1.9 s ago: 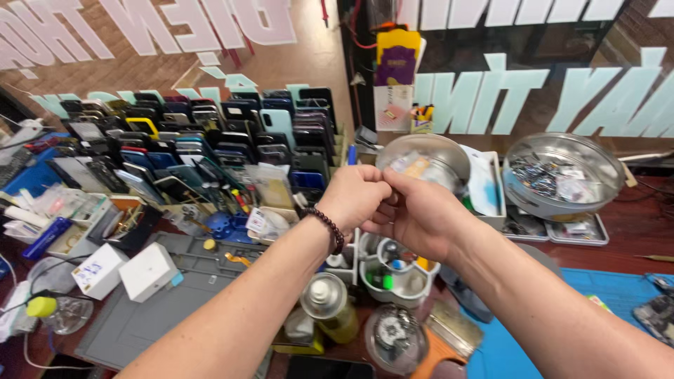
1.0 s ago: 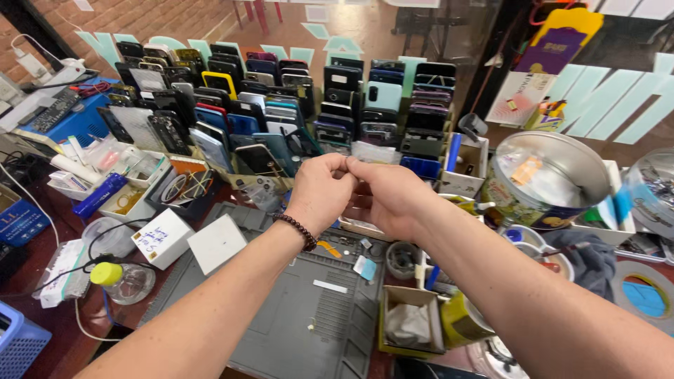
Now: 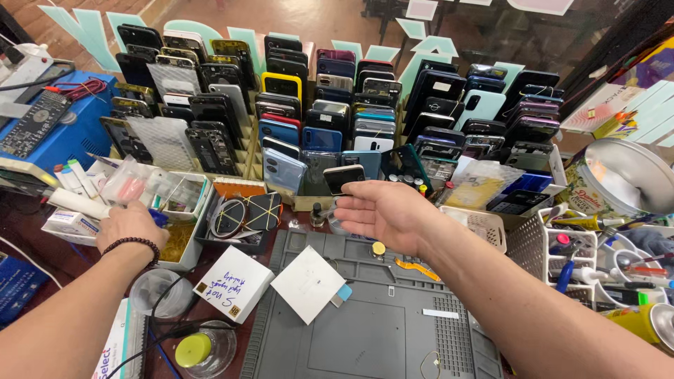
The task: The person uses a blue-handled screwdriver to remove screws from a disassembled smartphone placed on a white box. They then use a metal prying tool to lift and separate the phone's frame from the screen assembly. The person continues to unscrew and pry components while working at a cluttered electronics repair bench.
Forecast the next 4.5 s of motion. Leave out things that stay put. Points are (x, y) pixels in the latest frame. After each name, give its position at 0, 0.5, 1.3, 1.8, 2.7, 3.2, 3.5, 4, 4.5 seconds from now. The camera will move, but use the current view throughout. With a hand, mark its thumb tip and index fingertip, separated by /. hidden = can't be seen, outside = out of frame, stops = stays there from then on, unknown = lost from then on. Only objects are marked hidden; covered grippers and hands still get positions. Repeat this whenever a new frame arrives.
blue-handled electric tool with thin metal shaft: (154, 217) (414, 200) outside outside outside outside outside outside outside
left hand: (164, 232)/(137, 213) (381, 168)/(377, 167) outside outside outside outside outside outside outside
right hand: (352, 185)/(341, 191) (384, 210)/(379, 170) outside outside outside outside outside outside outside

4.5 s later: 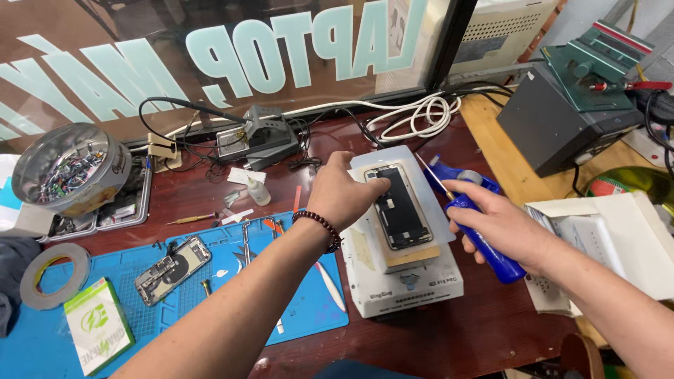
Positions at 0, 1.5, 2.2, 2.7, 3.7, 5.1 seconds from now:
blue-handled electric tool with thin metal shaft: (482, 234) (476, 228) (476, 228) (473, 227) (468, 224) (462, 216)
right hand: (446, 208)/(441, 184) (438, 218)/(420, 191) (438, 216)/(418, 191) (436, 214)/(419, 188) (432, 209)/(417, 185) (426, 201)/(411, 179)

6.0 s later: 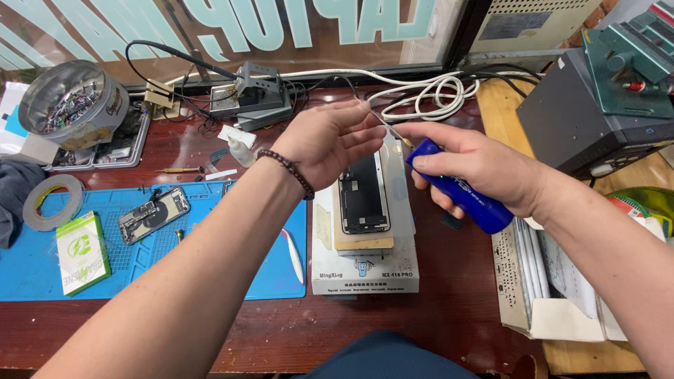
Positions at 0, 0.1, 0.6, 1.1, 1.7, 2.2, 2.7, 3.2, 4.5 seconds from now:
blue-handled electric tool with thin metal shaft: (455, 183) (446, 180) (420, 188) (508, 155) (516, 211) (422, 218) (413, 226) (477, 291) (490, 282)
left hand: (363, 103)/(370, 107) (358, 97)/(368, 96) (333, 87)/(339, 82) (396, 32)/(416, 23) (259, 101)/(255, 109) (295, 173)/(313, 176) (346, 188)/(324, 198) (385, 229)/(320, 162) (403, 217)/(328, 174)
right hand: (420, 167)/(392, 133) (411, 155)/(385, 122) (374, 162)/(364, 133) (467, 113)/(433, 97) (471, 194)/(468, 148) (391, 186)/(384, 158) (384, 181)/(381, 152) (430, 256)/(425, 219) (438, 265)/(419, 223)

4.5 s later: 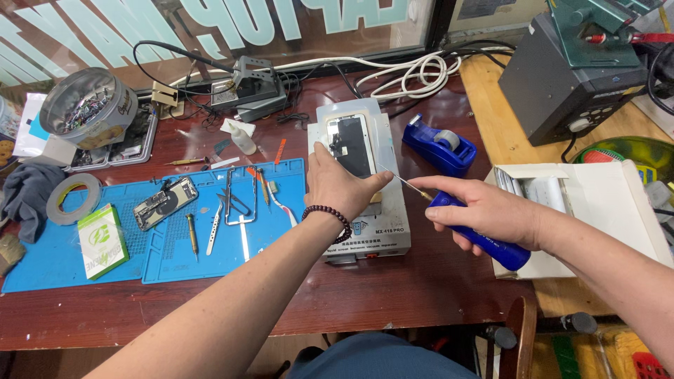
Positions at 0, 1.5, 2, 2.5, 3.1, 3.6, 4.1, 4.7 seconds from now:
blue-handled electric tool with thin metal shaft: (474, 228) (474, 231) (469, 218) (471, 201) (469, 199) (468, 201) (469, 207) (473, 215)
left hand: (392, 180)/(322, 149) (380, 181)/(359, 149) (372, 186)/(367, 160) (372, 196)/(305, 152) stops
right hand: (425, 215)/(407, 185) (425, 220)/(409, 190) (421, 205)/(409, 179) (422, 191)/(405, 167) (418, 193)/(402, 169) (418, 196)/(402, 171) (418, 200)/(403, 175) (420, 209)/(405, 181)

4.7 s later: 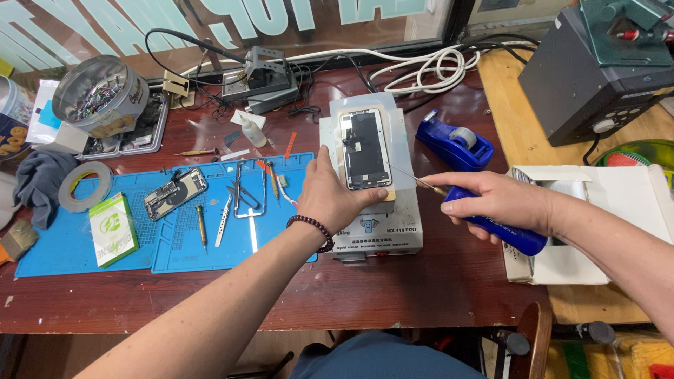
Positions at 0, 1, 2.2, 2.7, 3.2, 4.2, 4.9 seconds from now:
blue-handled electric tool with thin metal shaft: (491, 218) (486, 215) (500, 225) (489, 219) (501, 214) (447, 159) (439, 156)
left hand: (386, 199)/(319, 149) (385, 199)/(318, 150) (351, 195)/(349, 204) (299, 170)/(300, 175) (273, 138)/(273, 155) (336, 134)/(335, 134) (347, 132)/(336, 130)
right hand: (435, 210)/(419, 180) (434, 203)/(418, 176) (447, 231)/(402, 201) (453, 222)/(407, 194) (456, 181)/(438, 161) (399, 154)/(381, 128) (392, 150)/(371, 131)

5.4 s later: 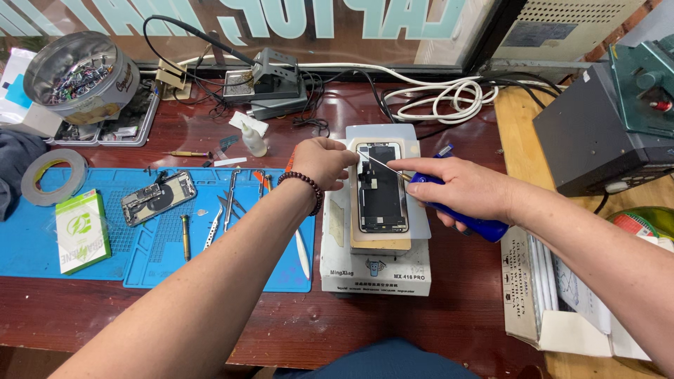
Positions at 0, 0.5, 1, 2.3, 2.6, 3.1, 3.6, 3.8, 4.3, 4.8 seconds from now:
blue-handled electric tool with thin metal shaft: (455, 203) (454, 203) (454, 205) (476, 181) (478, 187) (495, 222) (476, 248) (480, 263) (521, 259) (504, 279)
left hand: (356, 159)/(345, 153) (359, 158)/(347, 151) (359, 158)/(348, 151) (336, 144)/(335, 142) (363, 114)/(364, 122) (355, 175)/(365, 195) (326, 177)/(328, 200) (326, 184)/(324, 208) (294, 154)/(293, 172) (284, 171)/(281, 185)
right hand: (407, 190)/(386, 164) (406, 187)/(387, 163) (405, 186)/(389, 162) (430, 157)/(412, 133) (439, 160)/(397, 135) (444, 204)/(402, 187) (426, 225)/(392, 198) (424, 237)/(394, 209) (467, 236)/(428, 207) (449, 252)/(424, 213)

